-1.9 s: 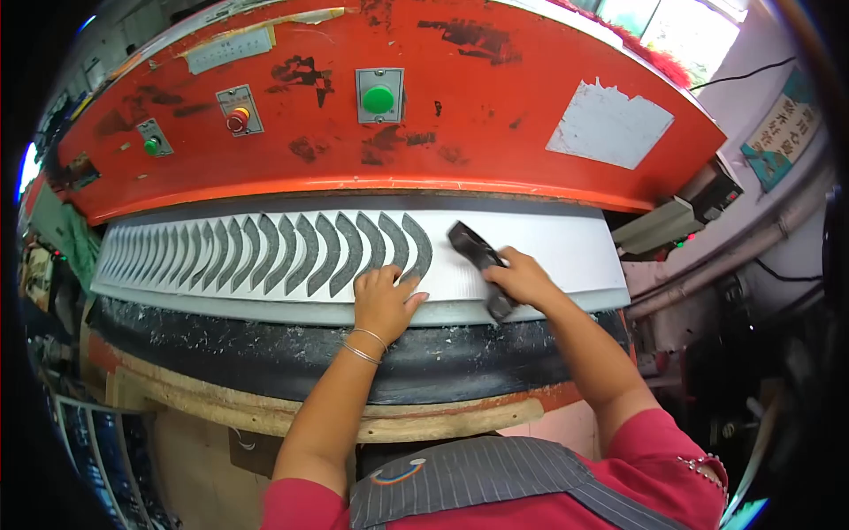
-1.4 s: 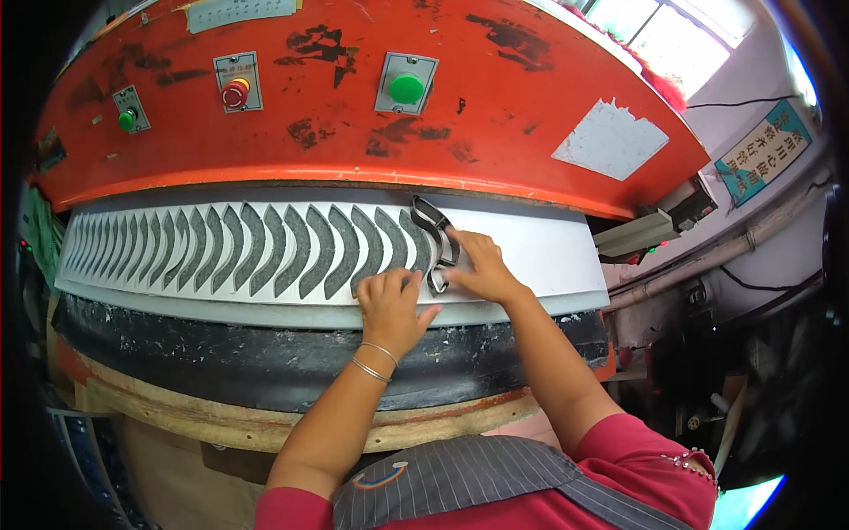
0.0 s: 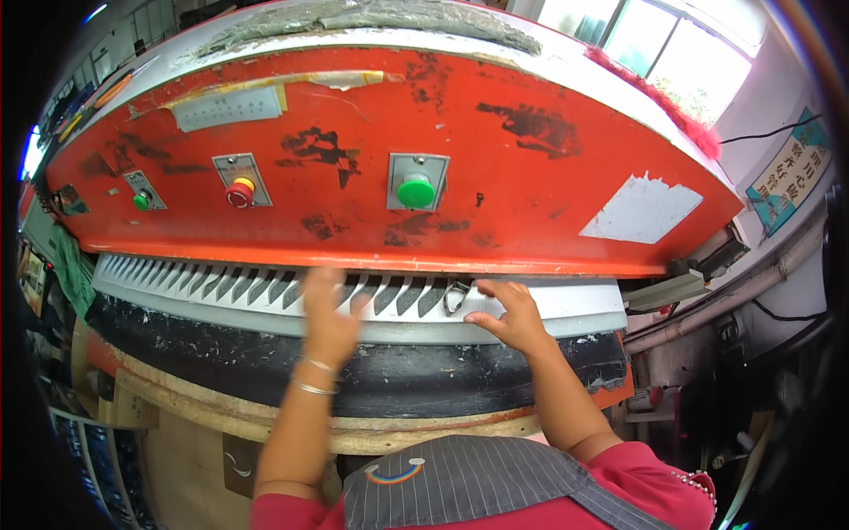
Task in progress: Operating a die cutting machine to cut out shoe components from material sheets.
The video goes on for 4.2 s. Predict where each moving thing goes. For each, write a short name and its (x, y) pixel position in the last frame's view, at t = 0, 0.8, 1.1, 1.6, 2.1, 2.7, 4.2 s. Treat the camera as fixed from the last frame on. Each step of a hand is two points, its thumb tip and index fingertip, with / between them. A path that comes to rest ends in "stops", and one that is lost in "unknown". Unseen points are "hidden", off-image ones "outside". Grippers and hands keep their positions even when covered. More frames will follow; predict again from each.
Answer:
curved black metal cutting die: (456, 293) (456, 293) (456, 293) (469, 317) (512, 443) (505, 468) (576, 390)
left hand: (368, 299)/(333, 260) (377, 385)/(376, 373) (408, 390)/(403, 386) (439, 352)/(435, 325) (451, 376)/(439, 334) (461, 455)/(456, 428) (327, 437)/(323, 426)
right hand: (468, 323)/(481, 282) (423, 405)/(428, 371) (440, 402)/(442, 376) (455, 300)/(446, 286) (505, 378)/(502, 356) (465, 446)/(454, 422) (598, 341)/(567, 342)

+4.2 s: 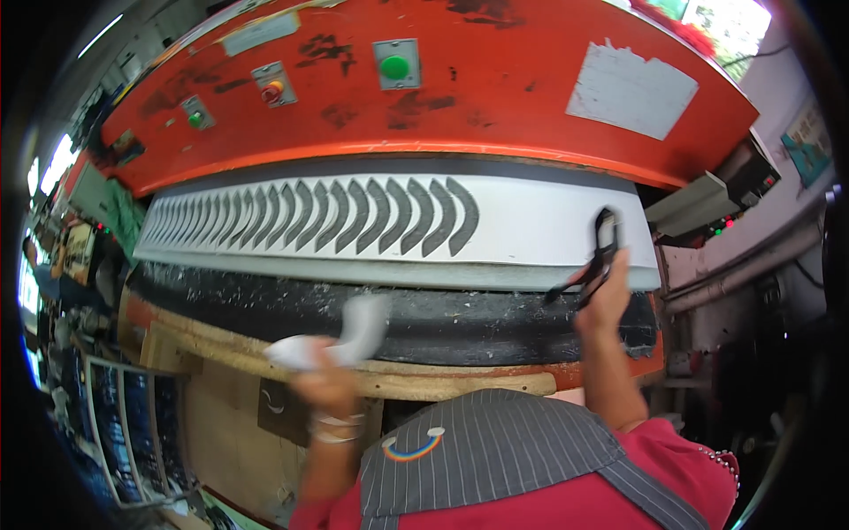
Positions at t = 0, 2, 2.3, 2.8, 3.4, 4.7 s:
curved black metal cutting die: (596, 260) (494, 216) (488, 218) (494, 219) hidden (484, 246)
stack of white curved cut pieces: (340, 344) (343, 376) stops
left hand: (324, 346)/(324, 338) (482, 270)/(467, 247) (481, 274)/(470, 248) (480, 270)/(469, 242) (147, 211)/(122, 208) (469, 346)/(464, 313)
right hand: (627, 249)/(593, 253) (500, 255)/(511, 232) (497, 258)/(508, 234) (499, 254)/(506, 227) (355, 145)/(386, 118) (487, 288)/(476, 276)

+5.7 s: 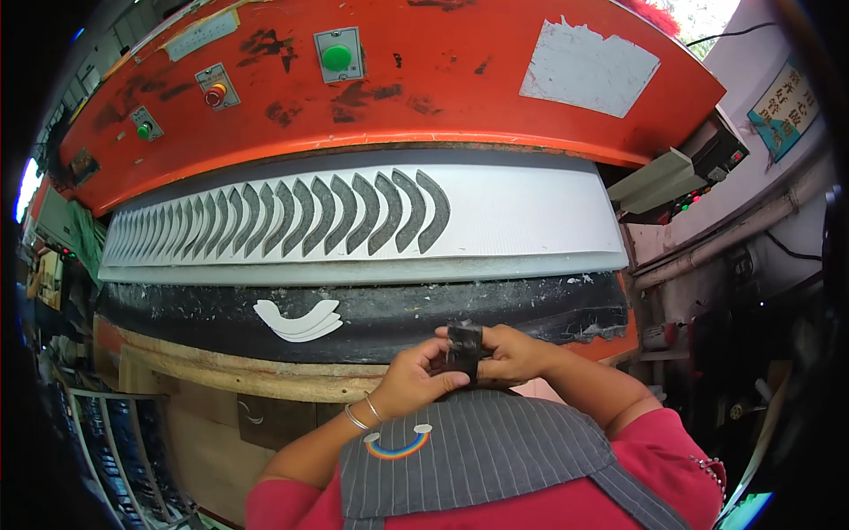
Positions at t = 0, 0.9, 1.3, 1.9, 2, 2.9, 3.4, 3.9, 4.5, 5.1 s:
curved black metal cutting die: (463, 350) (444, 320) (452, 324) (577, 231) (512, 235) (464, 200) (443, 174) (443, 174) (443, 174) (454, 210)
stack of white curved cut pieces: hidden (418, 315) (421, 339) (249, 331) (298, 320) (334, 337) stops
left hand: (464, 381)/(464, 351) (453, 324)/(444, 318) (446, 344)/(445, 355) (276, 348)/(252, 321) (316, 350)/(282, 296) (459, 259)/(446, 235) (280, 196)/(249, 180) (154, 178)/(141, 168) (407, 319)/(400, 320) (426, 241)/(418, 219)
right hand: (470, 373)/(444, 336) (473, 330)/(451, 321) (469, 330)/(459, 333) (586, 244)/(576, 238) (525, 253)/(524, 227) (474, 246)/(480, 211) (444, 200)/(453, 161) (360, 115)/(380, 94) (456, 346)/(452, 313) (450, 232)/(446, 226)

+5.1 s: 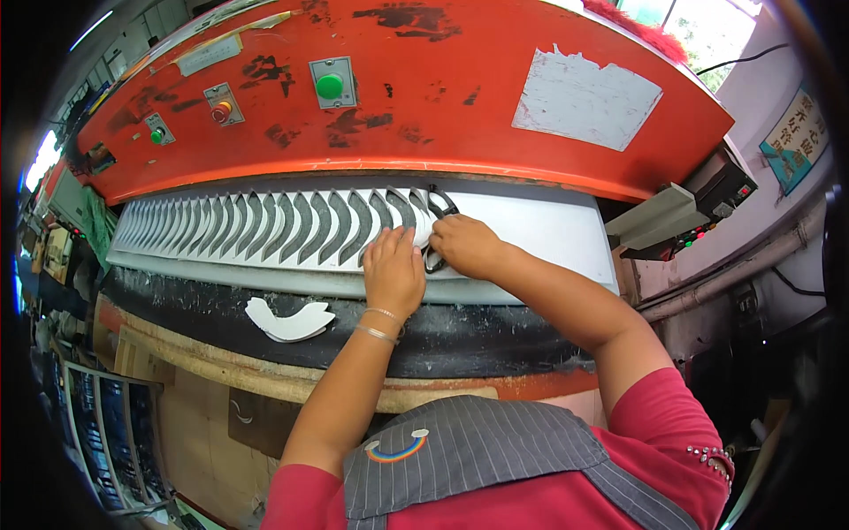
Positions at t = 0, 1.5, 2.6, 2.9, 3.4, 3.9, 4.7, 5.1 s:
curved black metal cutting die: (440, 225) (498, 374) (480, 355) (506, 354) (575, 252) (472, 231) (474, 225) (472, 203)
stack of white curved cut pieces: hidden hidden (456, 371) (481, 405) (297, 337) (306, 335) stops
left hand: (417, 256)/(411, 235) (493, 400)/(481, 375) (473, 376)/(469, 371) (473, 405)/(459, 404) (329, 359)/(295, 336) (470, 288)/(449, 255) (470, 285)/(459, 262) (377, 234)/(352, 200)
right hand: (442, 250)/(439, 244) (481, 380)/(468, 351) (499, 347)/(487, 362) (535, 336)/(502, 353) (577, 271)/(577, 252) (492, 253)/(473, 235) (489, 268)/(493, 239) (483, 237)/(492, 202)

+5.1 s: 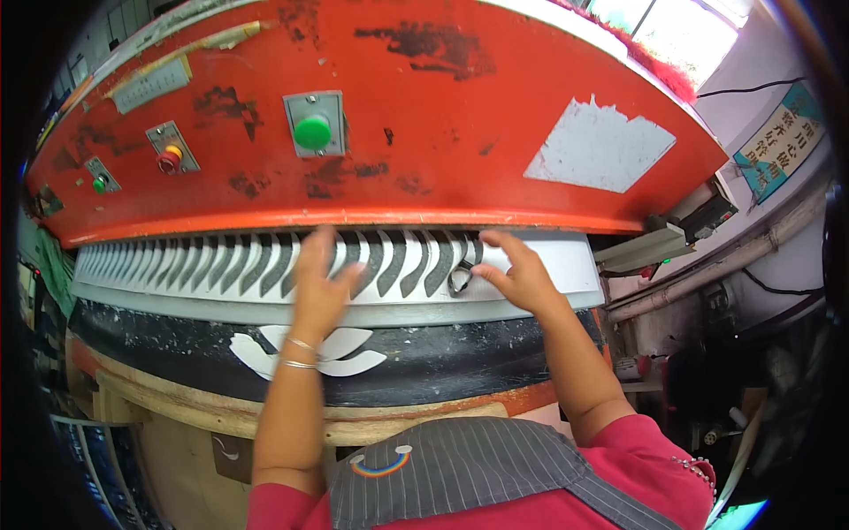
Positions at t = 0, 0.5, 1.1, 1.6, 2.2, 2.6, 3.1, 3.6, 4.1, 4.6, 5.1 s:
curved black metal cutting die: (466, 265) (466, 265) (466, 265) (466, 265) (474, 279) (547, 370) (486, 412) (482, 413) (472, 399) (527, 375) (509, 271)
stack of white curved cut pieces: hidden hidden hidden hidden hidden hidden hidden hidden (449, 367) (445, 418) (318, 388)
left hand: (359, 268)/(329, 230) (109, 208)/(97, 197) (387, 348)/(382, 342) (401, 357)/(390, 360) (427, 290)/(421, 264) (489, 359)/(479, 312) (472, 416)/(470, 393) (490, 413)/(479, 383) (459, 377)/(444, 356) (412, 443)/(401, 441) (432, 347)/(412, 301)
right hand: (473, 277)/(482, 237) (306, 153)/(326, 133) (423, 373)/(423, 340) (440, 379)/(431, 357) (466, 295)/(457, 286) (531, 353)/(531, 319) (474, 405)/(455, 376) (475, 393)/(461, 368) (489, 373)/(469, 369) (563, 342)/(532, 351) (510, 291)/(501, 273)

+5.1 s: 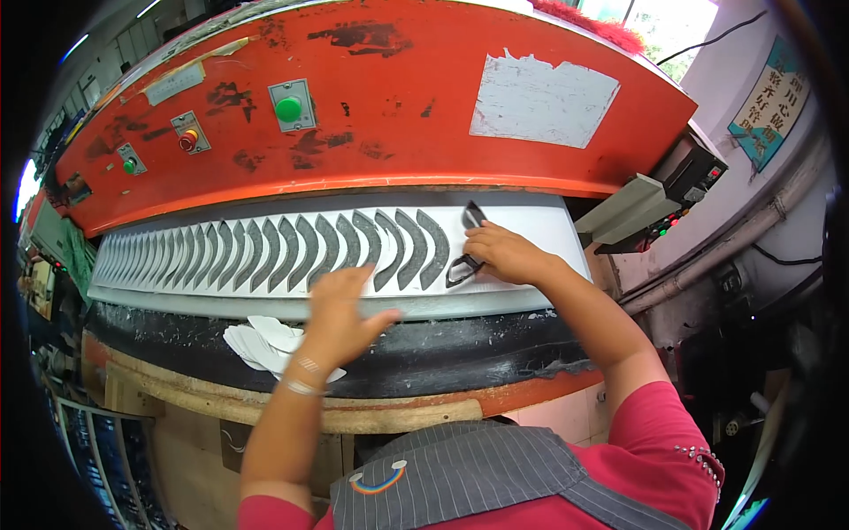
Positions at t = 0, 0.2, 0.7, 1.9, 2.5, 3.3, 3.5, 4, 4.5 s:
curved black metal cutting die: (471, 244) (453, 246) (456, 245) hidden (449, 220) (458, 241) (504, 262) (463, 375) (464, 383)
left hand: (393, 318)/(370, 269) (447, 299)/(430, 269) (451, 298)/(437, 275) (224, 255)/(225, 247) (392, 355)/(383, 354) (430, 323)/(430, 288) (452, 338)/(441, 287) (462, 403)/(462, 376) (468, 409)/(461, 377)
right hand: (481, 273)/(468, 253) (467, 274)/(453, 244) (464, 285)/(460, 229) (335, 303)/(343, 284) (408, 376)/(403, 358) (465, 277)/(457, 265) (511, 289)/(513, 249) (470, 392)/(449, 354) (460, 386)/(446, 353)

